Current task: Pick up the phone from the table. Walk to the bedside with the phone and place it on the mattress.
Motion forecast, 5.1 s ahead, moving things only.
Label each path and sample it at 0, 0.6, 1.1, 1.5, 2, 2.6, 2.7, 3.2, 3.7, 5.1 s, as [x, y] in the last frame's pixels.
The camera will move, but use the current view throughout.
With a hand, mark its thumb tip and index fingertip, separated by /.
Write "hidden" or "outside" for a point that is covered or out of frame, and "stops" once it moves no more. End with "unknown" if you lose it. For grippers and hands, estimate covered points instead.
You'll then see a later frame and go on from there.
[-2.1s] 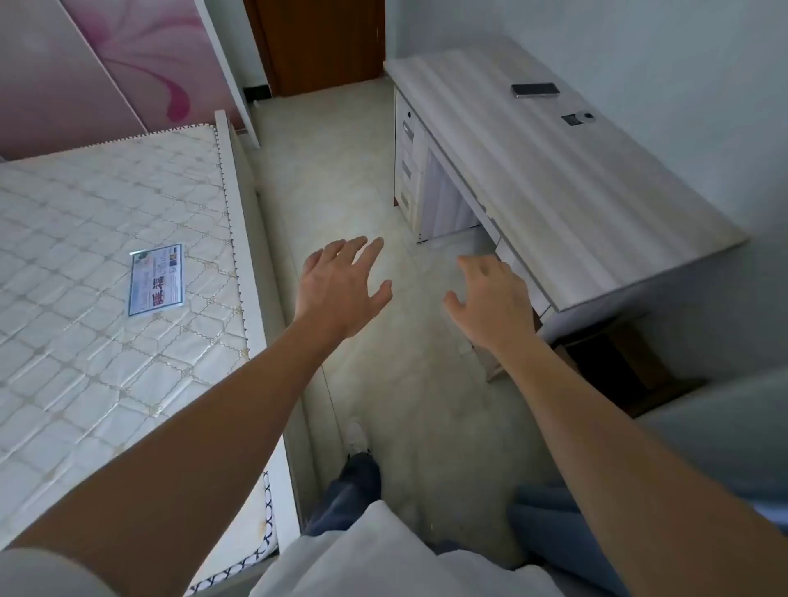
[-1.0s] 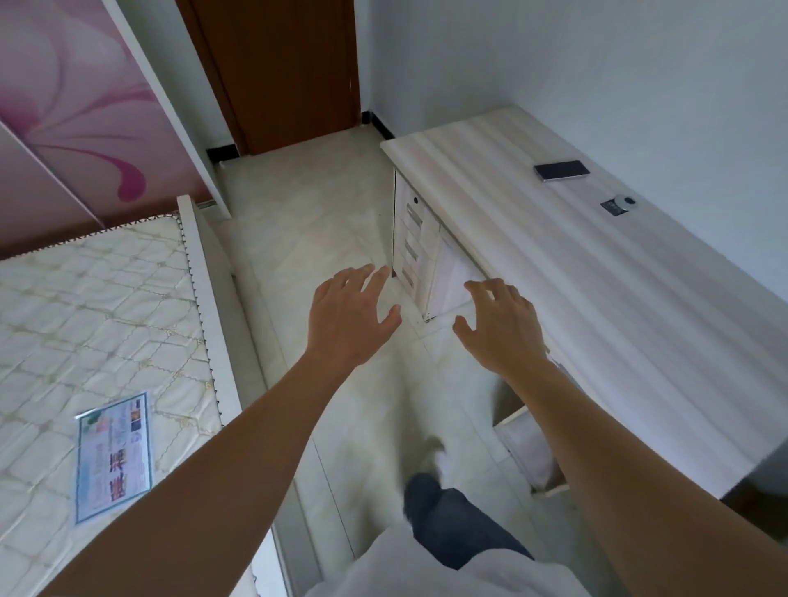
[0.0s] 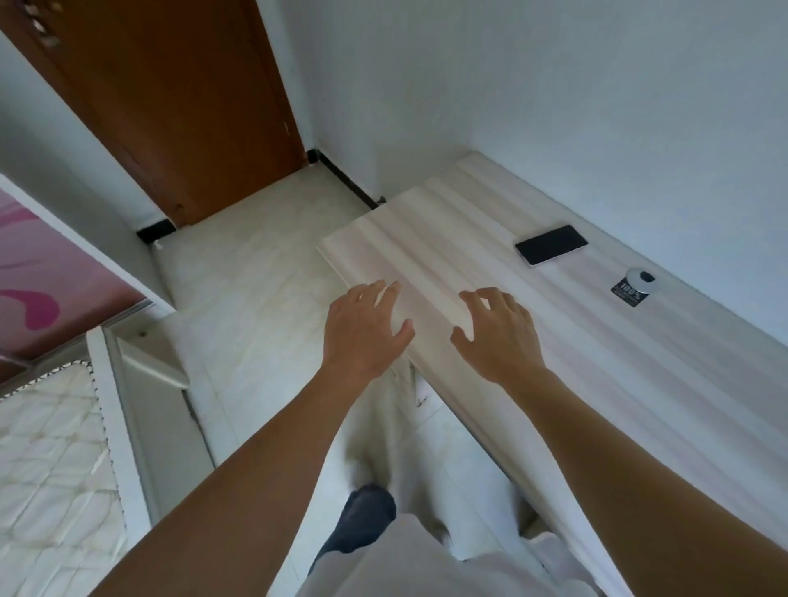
black smartphone: [550, 244] [550, 244] [550, 244] [550, 244] [550, 244] [558, 248] [559, 247] [554, 234] [540, 211] [382, 250]
left hand: [407, 318]/[392, 283] [455, 208]/[456, 183] [490, 240]/[496, 222] [509, 245]/[515, 227] [544, 251]/[541, 232] [563, 258]/[549, 234] [565, 257]/[553, 235] [563, 233]/[556, 221] [552, 201]/[545, 195] [385, 235]/[369, 237]
right hand: [456, 330]/[467, 298] [489, 233]/[509, 215] [522, 277]/[548, 266] [534, 286]/[557, 277] [550, 283]/[570, 273] [549, 283]/[571, 280] [550, 283]/[571, 281] [571, 250]/[590, 254] [555, 221]/[542, 229] [404, 265]/[397, 274]

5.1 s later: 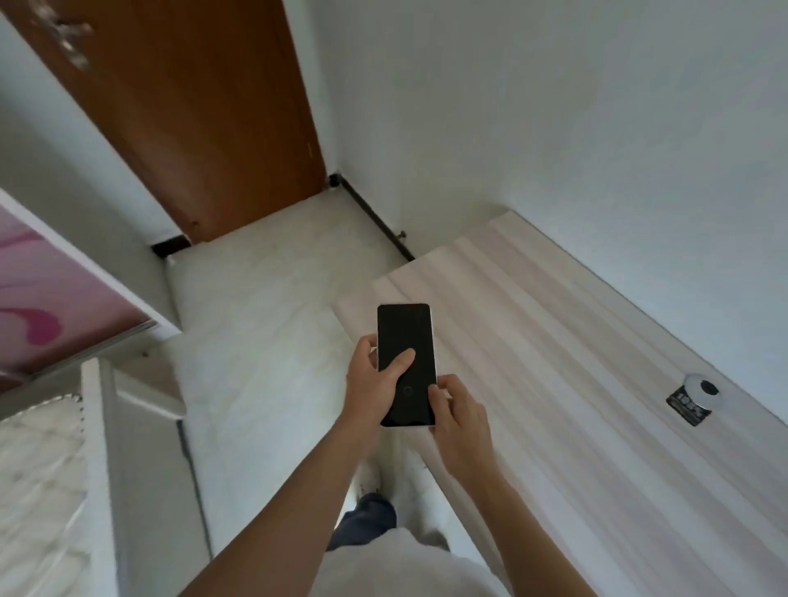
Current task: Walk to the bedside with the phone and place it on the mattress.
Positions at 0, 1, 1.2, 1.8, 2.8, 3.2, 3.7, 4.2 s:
black smartphone: [408, 364] [79, 325] [71, 303] [59, 218] outside outside outside outside
left hand: [413, 349]/[393, 344] [71, 312]/[59, 318] [62, 291]/[51, 298] [49, 207]/[41, 216] outside outside outside outside
right hand: [434, 389]/[424, 401] [111, 327]/[110, 338] [97, 304]/[96, 314] [81, 215]/[87, 223] outside outside outside outside

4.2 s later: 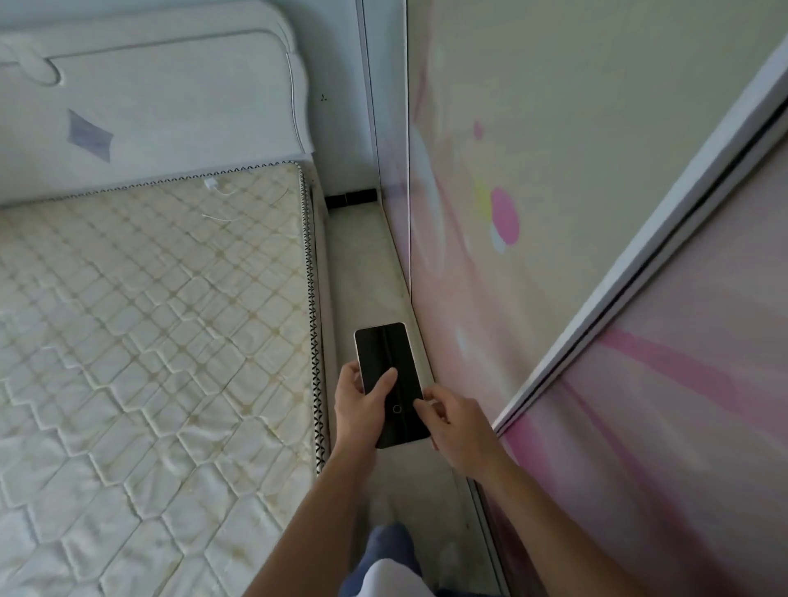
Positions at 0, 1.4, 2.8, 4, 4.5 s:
black smartphone: [393, 384] [305, 164] [289, 72] [215, 107] [217, 155]
left hand: [394, 373]/[380, 372] [302, 151]/[296, 154] [287, 61]/[282, 63] [212, 100]/[207, 105] [213, 148]/[208, 154]
right hand: [415, 403]/[415, 414] [313, 159]/[313, 170] [294, 64]/[295, 72] [219, 90]/[230, 96] [220, 140]/[229, 142]

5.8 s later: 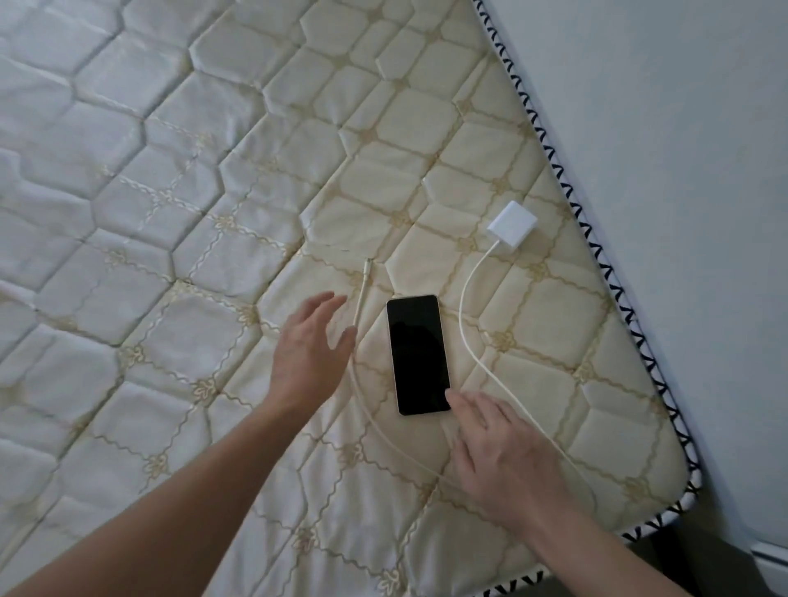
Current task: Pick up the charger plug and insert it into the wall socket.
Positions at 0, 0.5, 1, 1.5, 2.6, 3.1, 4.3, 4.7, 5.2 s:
white charger plug: [512, 224] [511, 223] [502, 211] [513, 221] hidden outside outside outside outside
white charging cable: [579, 478] [579, 478] [579, 478] [593, 478] outside outside outside outside outside
left hand: [355, 328]/[342, 295] [347, 341]/[330, 273] stops
right hand: [460, 440]/[450, 398] [485, 249]/[516, 240] [466, 217]/[526, 208] [496, 223]/[516, 235] unknown

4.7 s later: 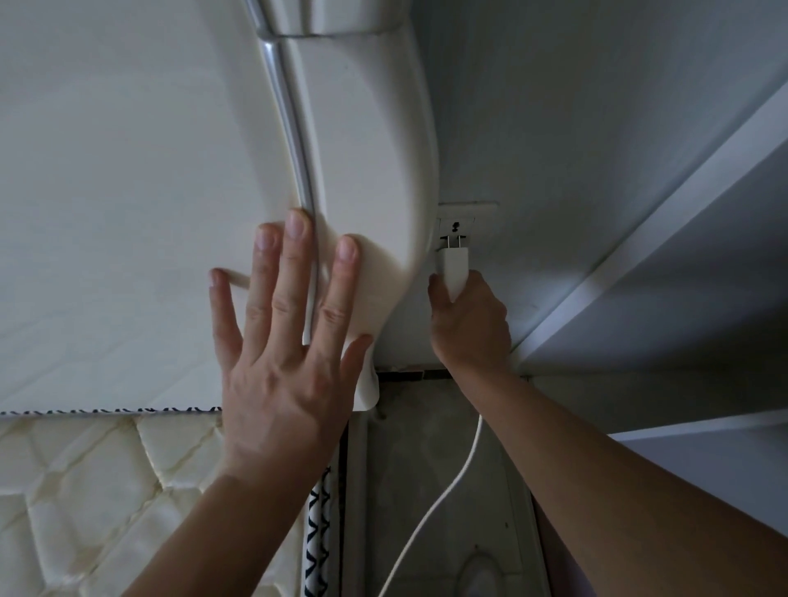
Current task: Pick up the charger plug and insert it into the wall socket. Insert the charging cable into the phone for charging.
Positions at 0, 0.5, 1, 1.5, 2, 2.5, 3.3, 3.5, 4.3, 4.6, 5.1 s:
white charger plug: [454, 270] [452, 267] [454, 260] [456, 250] [456, 254] [458, 253] [456, 263] [456, 263] [456, 263] hidden hidden
white charging cable: [425, 518] [407, 504] [405, 503] [400, 498] [404, 503] [379, 506] stops
left hand: [359, 327]/[329, 243] [346, 330]/[328, 242] [326, 332]/[324, 240] [331, 331]/[327, 239] [320, 336]/[323, 242] [315, 342]/[330, 247] unknown
right hand: [437, 270]/[446, 287] [447, 273]/[439, 302] [452, 260]/[444, 290] [452, 248]/[450, 277] [445, 251]/[448, 282] [439, 262]/[453, 297] unknown

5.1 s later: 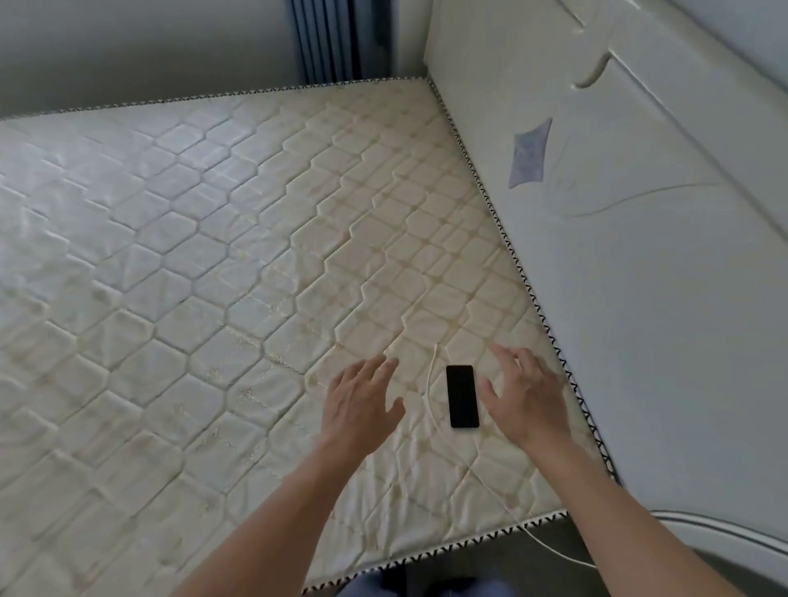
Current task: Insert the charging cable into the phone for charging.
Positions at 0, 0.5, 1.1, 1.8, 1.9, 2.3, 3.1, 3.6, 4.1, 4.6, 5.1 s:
black smartphone: [462, 396] [462, 396] [462, 396] [462, 396] [462, 396] [469, 388] [470, 349] stops
white charging cable: [517, 522] [517, 522] [487, 526] [434, 537] [440, 543] [406, 556] [397, 550] [397, 550] [397, 551] [398, 551] [391, 544]
left hand: [402, 397]/[393, 353] [411, 392]/[410, 357] [411, 402]/[409, 365] [429, 391]/[427, 363] [450, 400]/[453, 373] [470, 420]/[479, 384] [470, 362]/[481, 338] [471, 362]/[477, 335] [471, 363]/[477, 337] stops
right hand: [484, 381]/[494, 352] [455, 372]/[460, 358] [428, 349]/[440, 357] [470, 396]/[463, 404] [476, 411]/[472, 423] [484, 424]/[492, 438] [476, 387]/[475, 393] [474, 385]/[475, 396] [471, 387]/[474, 396] [472, 384]/[474, 391] [468, 382]/[469, 389]

